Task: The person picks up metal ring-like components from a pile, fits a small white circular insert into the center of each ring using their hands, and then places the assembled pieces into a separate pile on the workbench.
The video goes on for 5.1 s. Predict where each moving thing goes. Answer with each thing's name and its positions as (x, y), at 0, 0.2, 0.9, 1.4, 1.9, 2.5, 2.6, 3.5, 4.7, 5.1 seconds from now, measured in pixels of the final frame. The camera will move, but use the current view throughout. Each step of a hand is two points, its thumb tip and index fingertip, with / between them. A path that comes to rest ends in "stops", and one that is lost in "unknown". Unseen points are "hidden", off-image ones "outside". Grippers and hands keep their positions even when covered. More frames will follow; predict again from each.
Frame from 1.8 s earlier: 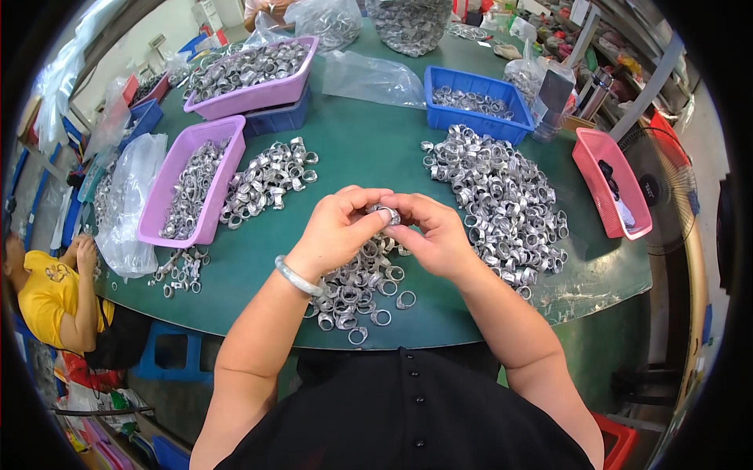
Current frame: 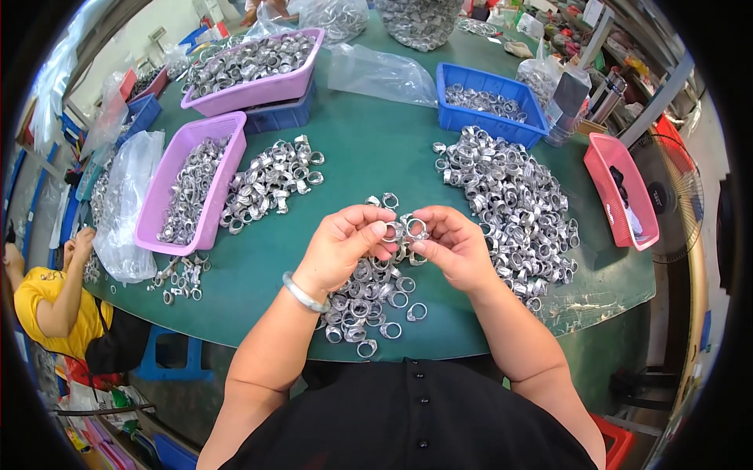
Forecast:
silver metal ring: (391, 231) (393, 234) (393, 241) (403, 242) (385, 247) (361, 272) (361, 273) (355, 273) hidden hidden
silver metal ring: (415, 229) (416, 230) (414, 232) (420, 231) (411, 237) (397, 250) (397, 251) (395, 257) hidden hidden
left hand: (379, 224)/(390, 215) (389, 239)/(397, 215) (389, 247)/(400, 212) (401, 244)/(413, 224) (380, 249)/(387, 229) (365, 282)/(357, 257) (365, 284)/(357, 259) (359, 286)/(347, 261) (377, 285)/(360, 253) (385, 294)/(364, 247)
right hand: (418, 248)/(414, 218) (418, 245)/(417, 216) (418, 247)/(412, 217) (423, 249)/(416, 218) (413, 255)/(406, 224) (403, 264)/(390, 235) (402, 265)/(389, 237) (399, 272)/(387, 245) (405, 260)/(394, 240) (405, 260)/(386, 241)

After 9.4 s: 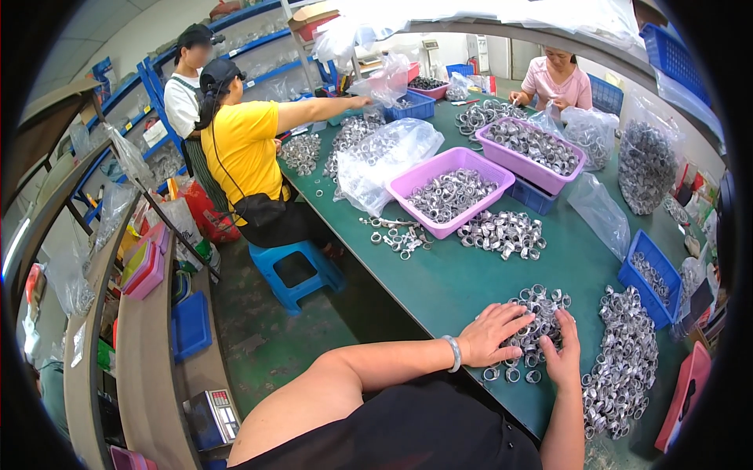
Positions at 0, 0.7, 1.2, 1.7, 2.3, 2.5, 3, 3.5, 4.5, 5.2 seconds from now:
left hand: (519, 353)/(530, 313) (519, 353)/(531, 313) (521, 352)/(531, 313) (520, 350)/(531, 313) (503, 341)/(514, 306) (487, 332)/(493, 298) (489, 333)/(492, 298) (481, 333)/(487, 299) (481, 324)/(487, 300) (475, 338)/(483, 310)
right hand: (544, 342)/(558, 313) (544, 342)/(558, 313) (547, 342)/(559, 312) (548, 337)/(561, 310) (550, 329)/(564, 302) (548, 330)/(562, 303) (548, 332)/(561, 305) (543, 333)/(558, 307) (562, 336)/(574, 319) (522, 273)/(527, 250)

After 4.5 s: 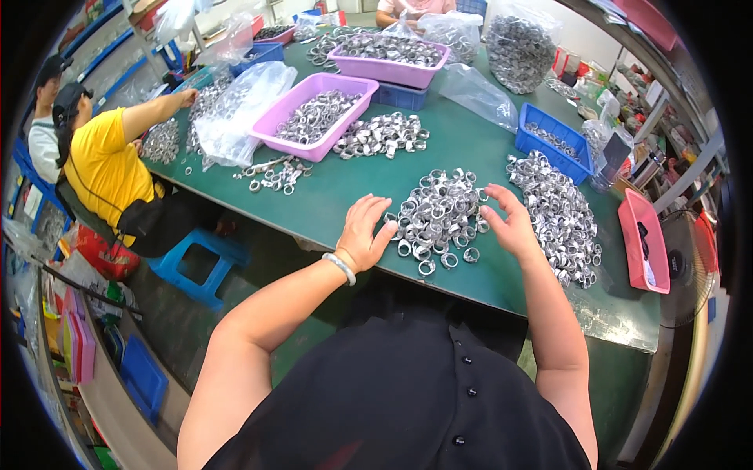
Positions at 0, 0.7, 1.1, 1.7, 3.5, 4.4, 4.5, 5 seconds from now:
silver metal ring: hidden hidden hidden hidden (416, 153) (421, 177) (422, 182) (422, 194)
left hand: (393, 226)/(388, 202) (393, 242)/(389, 213) (397, 248)/(391, 219) unknown
right hand: (483, 210)/(487, 191) (415, 167)/(412, 146) (395, 164)/(397, 146) (400, 163)/(403, 154) (419, 155)/(422, 152) (425, 181)/(430, 175) (428, 185)/(433, 179) (427, 203)/(434, 196)

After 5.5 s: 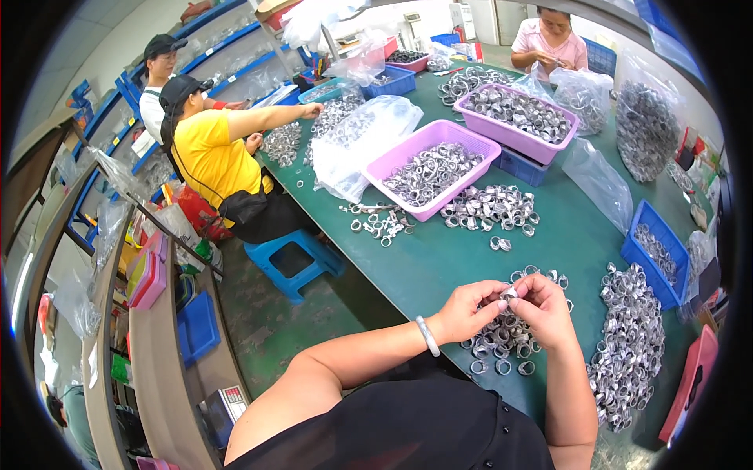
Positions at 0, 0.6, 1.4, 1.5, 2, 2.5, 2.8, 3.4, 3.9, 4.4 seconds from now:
silver metal ring: (509, 294) (508, 282) (516, 292) (517, 293) (520, 294) (506, 284) (517, 278) (519, 289) stops
left hand: (501, 305)/(510, 290) (502, 283)/(506, 280) (513, 290)/(517, 288) (514, 291)/(519, 289) (515, 294)/(521, 290) (497, 278)/(504, 274) (506, 280)/(515, 272) (510, 286)/(519, 281) (508, 278)/(523, 284) (504, 278)/(520, 288)
right hand: (512, 300)/(518, 297) (516, 291)/(517, 283) (524, 298)/(526, 291) (525, 299)/(527, 292) (526, 302)/(529, 296) (512, 293)/(514, 288) (537, 278)/(534, 270) (541, 298)/(538, 282) (531, 298)/(527, 293) (529, 297)/(526, 297)

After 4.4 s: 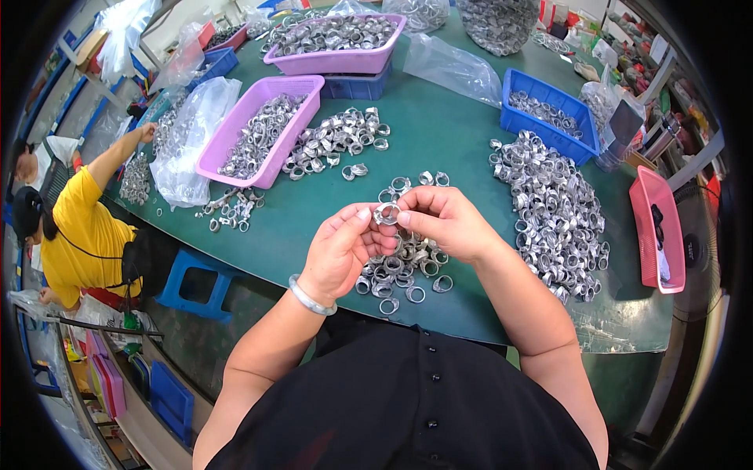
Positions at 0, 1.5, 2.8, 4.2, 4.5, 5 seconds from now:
silver metal ring: (387, 214) (381, 221) (366, 225) (391, 235) stops
left hand: (360, 208)/(386, 211) (377, 236)/(377, 193) (350, 222)/(384, 202) (393, 246)/(396, 225) (395, 250)/(390, 221) (397, 246)/(386, 229)
right hand: (399, 215)/(397, 217) (398, 230)/(395, 215) (420, 223)/(400, 210) (408, 242)/(392, 206) stops

